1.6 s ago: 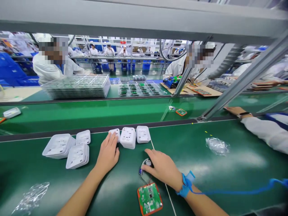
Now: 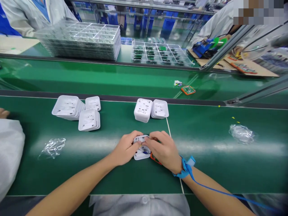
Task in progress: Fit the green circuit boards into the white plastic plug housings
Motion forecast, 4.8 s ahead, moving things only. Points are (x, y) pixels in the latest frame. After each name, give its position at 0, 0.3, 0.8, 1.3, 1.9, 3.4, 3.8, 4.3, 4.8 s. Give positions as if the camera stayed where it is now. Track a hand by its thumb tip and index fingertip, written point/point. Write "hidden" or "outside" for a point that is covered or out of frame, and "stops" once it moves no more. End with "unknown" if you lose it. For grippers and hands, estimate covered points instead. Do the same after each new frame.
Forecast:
white plastic plug housing: (142, 148) (141, 147) (143, 143) (142, 142) (142, 142) (143, 142) (144, 143) (149, 145) (176, 86)
green circuit board with orange frame and wired connector: (156, 158) (157, 148) (160, 135) (161, 136) (162, 136) (154, 136) (159, 143) (161, 151) (182, 92)
left hand: (141, 141)/(145, 138) (141, 141)/(144, 136) (144, 157)/(145, 133) (144, 156)/(143, 133) (145, 156)/(143, 133) (143, 155)/(146, 130) (142, 159)/(146, 130) (145, 168)/(146, 128) (143, 160)/(148, 144)
right hand: (146, 140)/(147, 144) (144, 145)/(145, 142) (146, 143)/(143, 145) (145, 142)/(142, 144) (144, 141)/(143, 146) (147, 140)/(149, 130) (153, 161)/(148, 131) (151, 162)/(150, 133) (173, 93)/(178, 89)

